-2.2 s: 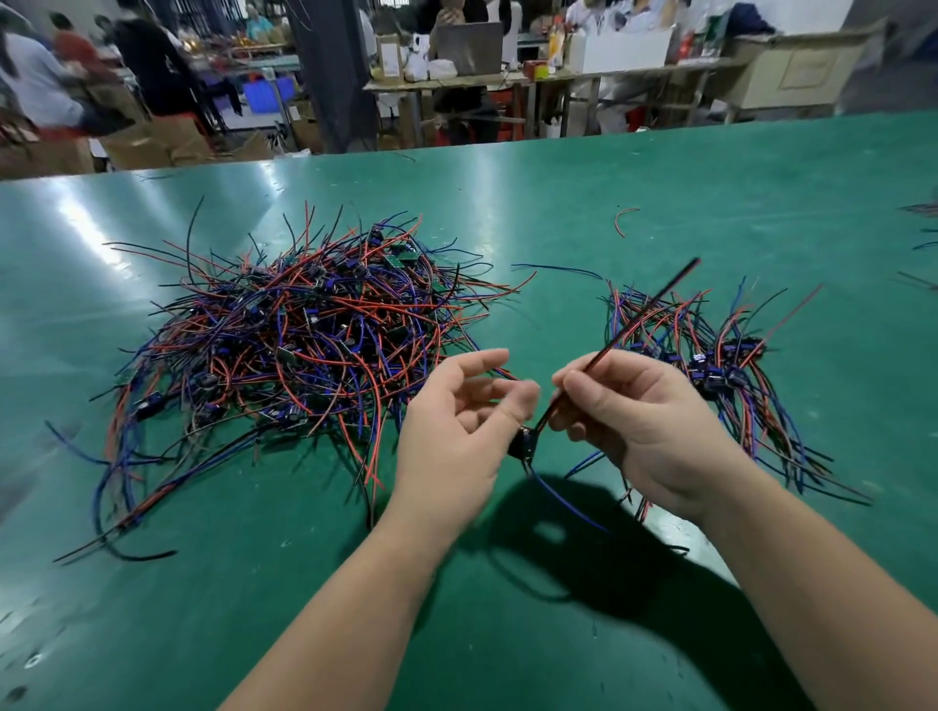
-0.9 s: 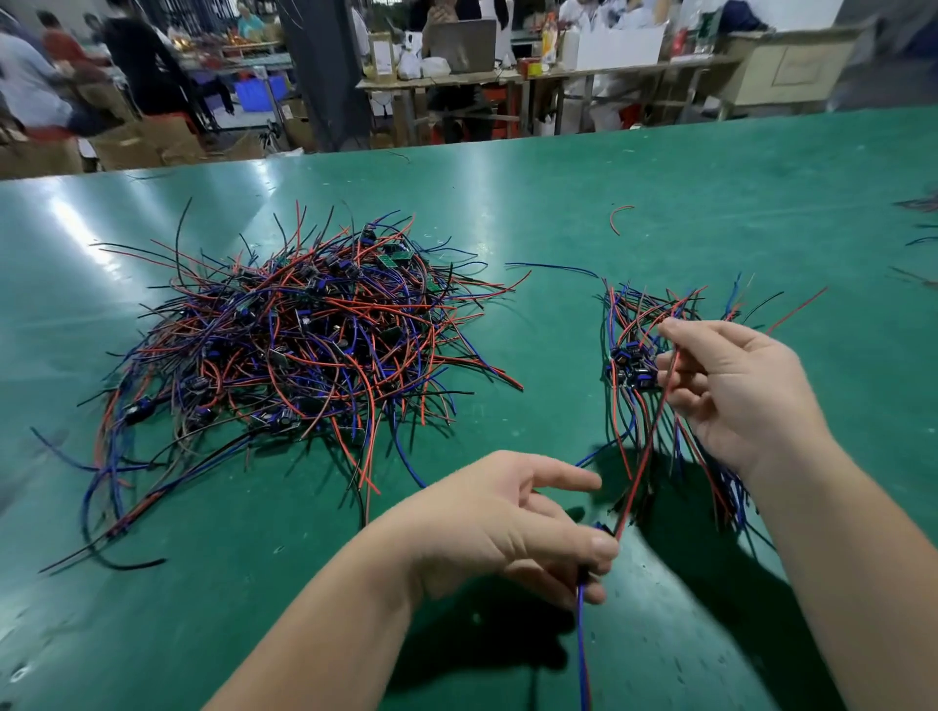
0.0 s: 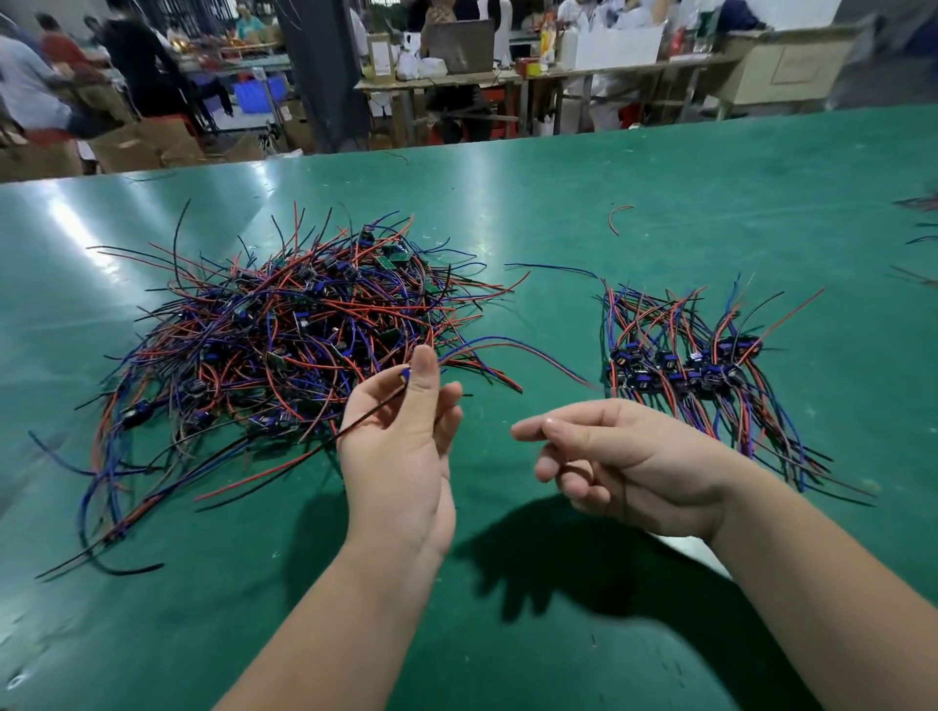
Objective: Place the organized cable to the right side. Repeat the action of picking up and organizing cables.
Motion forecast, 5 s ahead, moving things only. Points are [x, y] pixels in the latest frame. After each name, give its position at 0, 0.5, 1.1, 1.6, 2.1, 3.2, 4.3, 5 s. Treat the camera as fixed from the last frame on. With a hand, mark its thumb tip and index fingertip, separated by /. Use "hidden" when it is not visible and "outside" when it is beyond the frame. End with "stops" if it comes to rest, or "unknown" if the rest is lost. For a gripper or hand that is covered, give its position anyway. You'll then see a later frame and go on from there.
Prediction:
red, black and blue wired module: [413, 374] [563, 432] [562, 458] [597, 508] [588, 543] [777, 288] [737, 346] [742, 341]
red, black and blue wired module: hidden hidden hidden hidden hidden hidden [390, 416] [545, 431]
left hand: [426, 354]/[408, 365] [605, 445]/[556, 419] [583, 457]/[540, 424] [623, 505]/[626, 479] [624, 540]/[616, 523] [475, 366]/[527, 397] [411, 397]/[401, 406] [543, 389]/[564, 395]
right hand: [547, 431]/[510, 438] [563, 398]/[540, 402] [559, 431]/[534, 420] [615, 365]/[625, 357] [631, 335]/[640, 341] [763, 286]/[782, 276] [711, 337]/[698, 331] [517, 454]/[517, 449]

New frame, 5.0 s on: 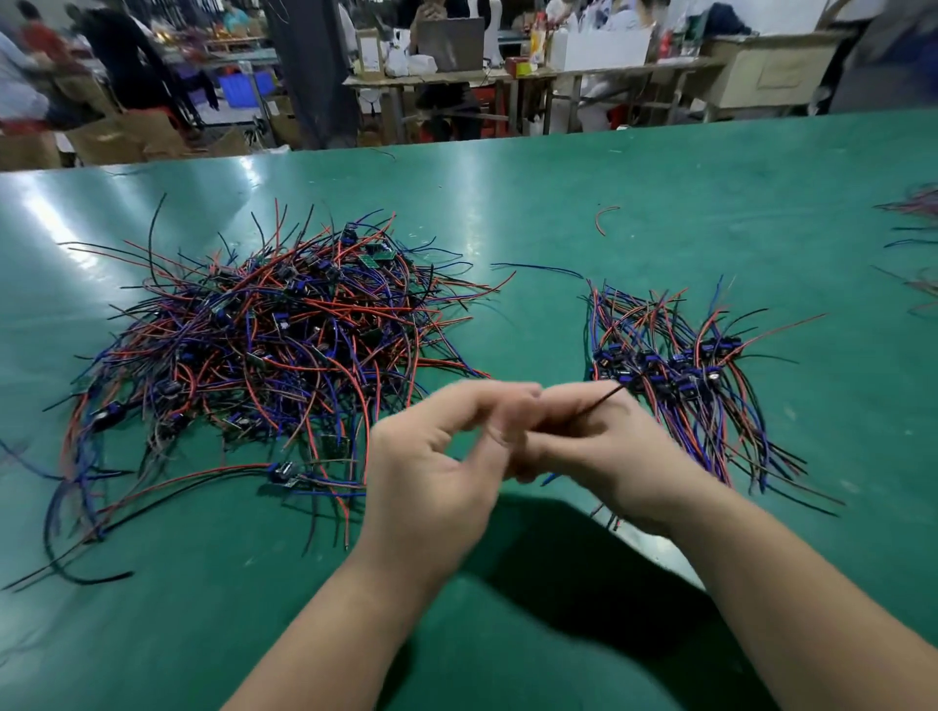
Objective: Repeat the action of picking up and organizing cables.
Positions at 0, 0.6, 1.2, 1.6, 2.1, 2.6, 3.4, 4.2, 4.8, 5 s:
red, black and blue wired module: [525, 434] [540, 386] [485, 358] [537, 408] [561, 477] [568, 514] [537, 399] [554, 443] [543, 434] [549, 441]
left hand: [521, 391]/[543, 398] [535, 410]/[540, 413] [484, 374]/[492, 384] [536, 422]/[549, 428] [578, 489]/[562, 473] [584, 528]/[600, 506] [553, 428]/[541, 385] [590, 451]/[554, 462] [560, 451]/[554, 447] [565, 457]/[557, 454]
right hand: [497, 457]/[497, 451] [589, 354]/[590, 339] [536, 379]/[525, 389] [552, 389]/[544, 397] [599, 362]/[590, 368] [641, 327]/[633, 363] [558, 378]/[525, 378] [543, 419]/[515, 374] [540, 407]/[522, 397] [535, 404]/[528, 409]

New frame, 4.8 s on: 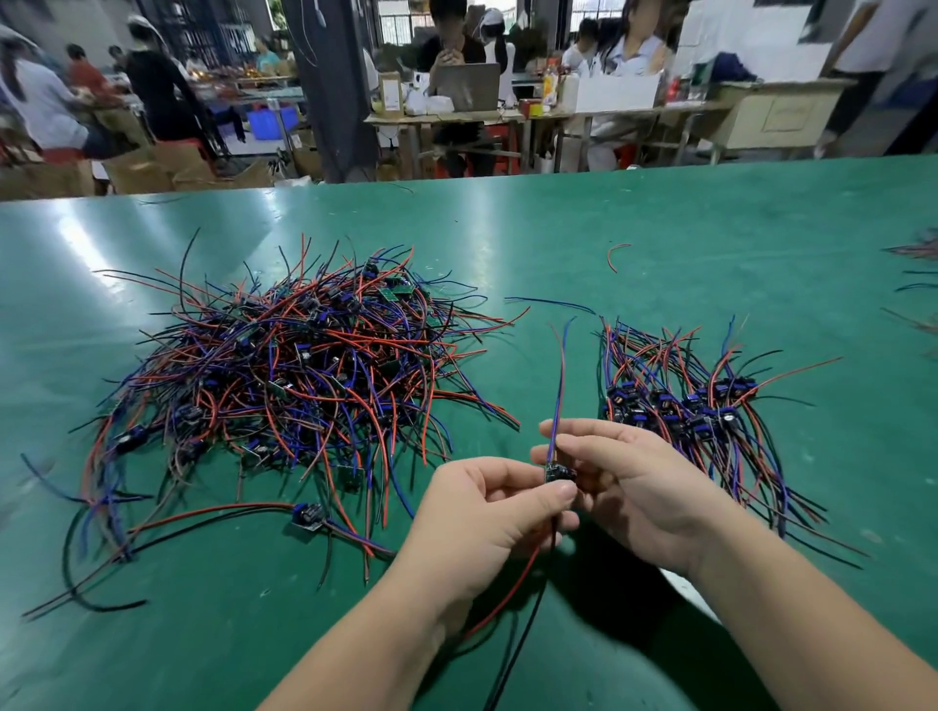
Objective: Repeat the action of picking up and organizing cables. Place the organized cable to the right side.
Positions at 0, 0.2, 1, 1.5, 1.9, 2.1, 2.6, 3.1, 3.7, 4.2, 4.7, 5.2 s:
red, black and blue wired module: [558, 474] [564, 481] [572, 479] [561, 456] [776, 377] [779, 399] [736, 399] hidden hidden hidden hidden hidden
red, black and blue wired module: [308, 516] [308, 516] [308, 516] [308, 516] [308, 516] [308, 516] [308, 516] [404, 557] [538, 482] [594, 447] [517, 356] [579, 462]
left hand: [576, 492]/[570, 487] [581, 498]/[573, 495] [588, 500]/[570, 490] [567, 489]/[577, 452] [504, 457]/[522, 454] [450, 450]/[465, 431] [387, 516]/[443, 517] [421, 583]/[430, 558] [529, 432]/[532, 431] [547, 446]/[584, 481] [478, 397]/[523, 397] [565, 480]/[580, 502]
right hand: [556, 446]/[537, 436] [551, 444]/[544, 447] [635, 384]/[644, 381] [551, 446]/[553, 443] [772, 353]/[771, 362] [760, 374]/[777, 379] [733, 387]/[722, 376] [616, 413]/[592, 404] [506, 523]/[493, 412] [624, 359]/[561, 416] [588, 448]/[562, 415] [568, 427]/[555, 433]

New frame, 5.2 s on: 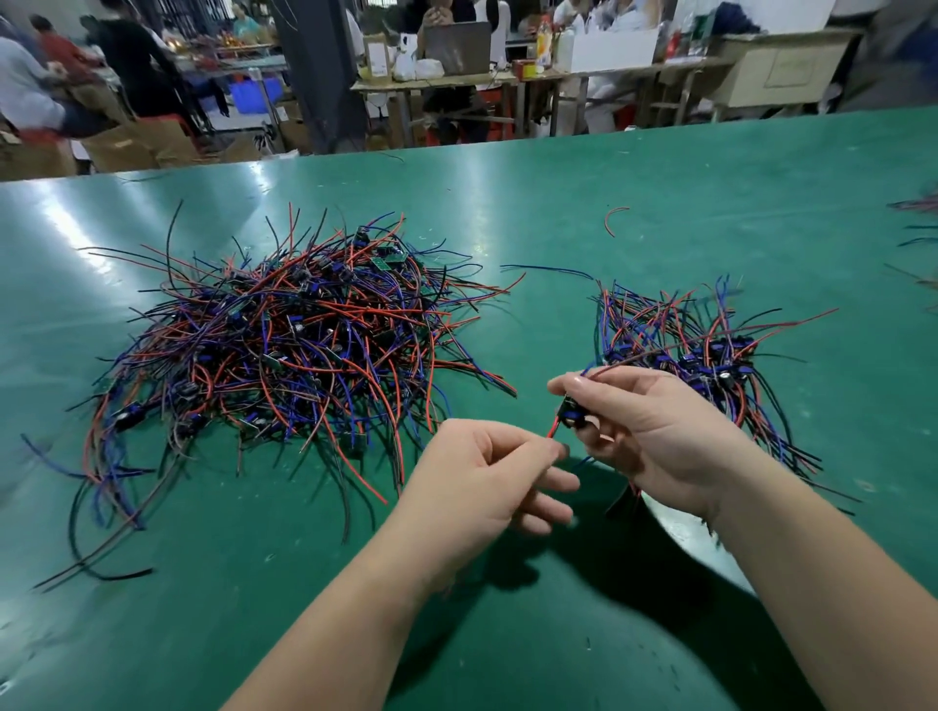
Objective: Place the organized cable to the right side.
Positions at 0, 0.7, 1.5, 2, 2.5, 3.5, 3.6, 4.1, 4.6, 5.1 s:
red, black and blue wired module: [573, 412] [553, 481] [503, 375] [577, 403] [563, 468] [645, 363] [693, 337] [768, 348] [759, 376] [759, 376]
red, black and blue wired module: hidden hidden hidden hidden hidden hidden hidden [410, 407] [430, 405] [583, 393]
left hand: [562, 439]/[577, 460] [573, 460]/[566, 447] [481, 373]/[482, 368] [530, 475]/[605, 448] [580, 486]/[543, 458] [496, 406]/[500, 398] [454, 402]/[461, 385] [432, 425]/[425, 396] [454, 394]/[462, 385] [596, 478]/[589, 472]
right hand: [564, 387]/[552, 393] [557, 412]/[556, 422] [580, 405]/[567, 388] [570, 381]/[564, 386] [586, 366]/[581, 371] [640, 339]/[632, 335] [692, 312]/[679, 308] [773, 329]/[778, 336] [780, 334]/[788, 328] [582, 389]/[564, 372]

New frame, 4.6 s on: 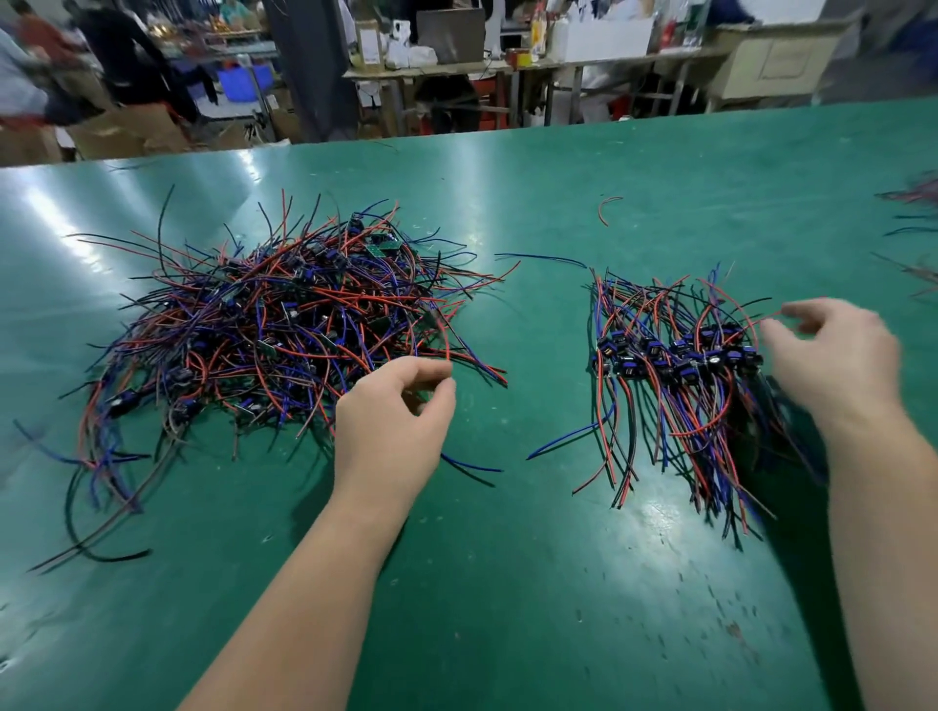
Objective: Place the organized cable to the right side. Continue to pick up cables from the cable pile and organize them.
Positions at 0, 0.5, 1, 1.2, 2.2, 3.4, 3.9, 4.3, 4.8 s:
red, black and blue wired module: [425, 388] [576, 375] [515, 391] [502, 394] [494, 381] [592, 508] [462, 334] [588, 408] [592, 519]
left hand: [449, 378]/[457, 368] [588, 456]/[581, 450] [512, 367]/[526, 392] [502, 367]/[504, 368] [491, 350]/[525, 343] [609, 491]/[629, 482] [473, 357]/[441, 350] [575, 406]/[562, 391] [613, 517]/[592, 497]
right hand: [769, 319]/[777, 314] [575, 371]/[557, 355] [549, 494]/[533, 460] [529, 470]/[520, 454] [538, 385]/[511, 370] [634, 307]/[639, 326] [562, 390]/[542, 393] [580, 365]/[567, 373] [611, 328]/[606, 344]

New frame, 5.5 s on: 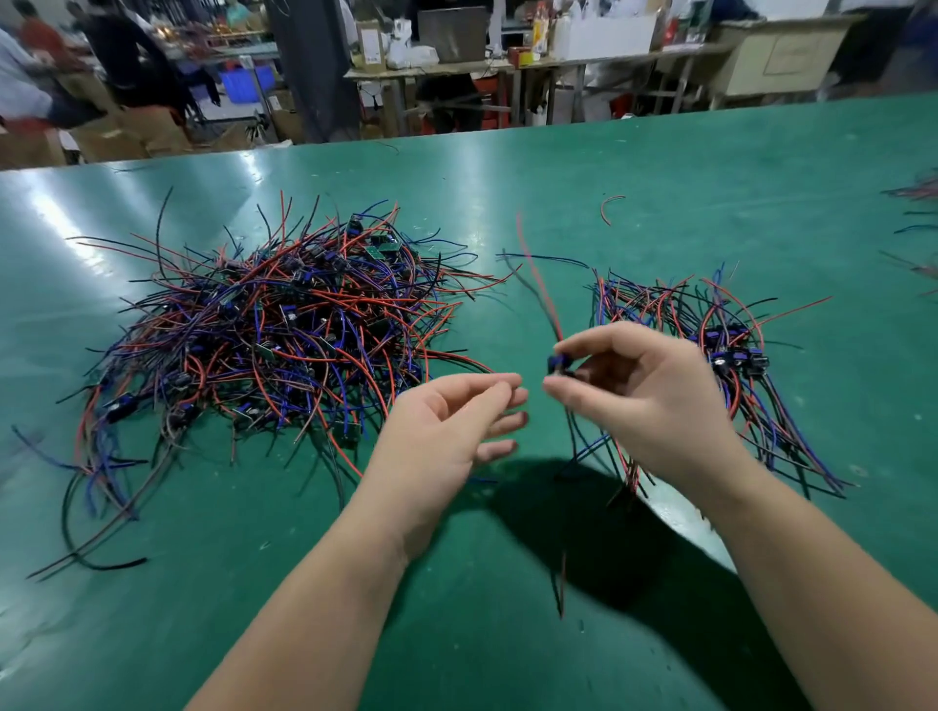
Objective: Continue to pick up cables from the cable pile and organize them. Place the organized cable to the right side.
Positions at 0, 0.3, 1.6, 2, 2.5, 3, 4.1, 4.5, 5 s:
red, black and blue wired module: [558, 365] [628, 379] hidden hidden [621, 382] [621, 382] [621, 382] [621, 382] hidden
red, black and blue wired module: hidden hidden [536, 421] [540, 424] [571, 476] [547, 436] [599, 513] [536, 419] [556, 399]
left hand: [507, 385]/[526, 383] [458, 428]/[425, 390] [545, 417]/[542, 428] [555, 428]/[552, 423] [591, 492]/[587, 491] [551, 424]/[573, 415] [609, 530]/[590, 492] [556, 436]/[534, 416] [529, 402]/[554, 403]
right hand: [543, 383]/[553, 356] [610, 378]/[617, 358] [544, 404]/[545, 408] [541, 407]/[546, 405] [632, 318]/[645, 321] [654, 310]/[596, 335] [623, 323]/[638, 329] [756, 302]/[771, 279] [543, 423]/[535, 388]

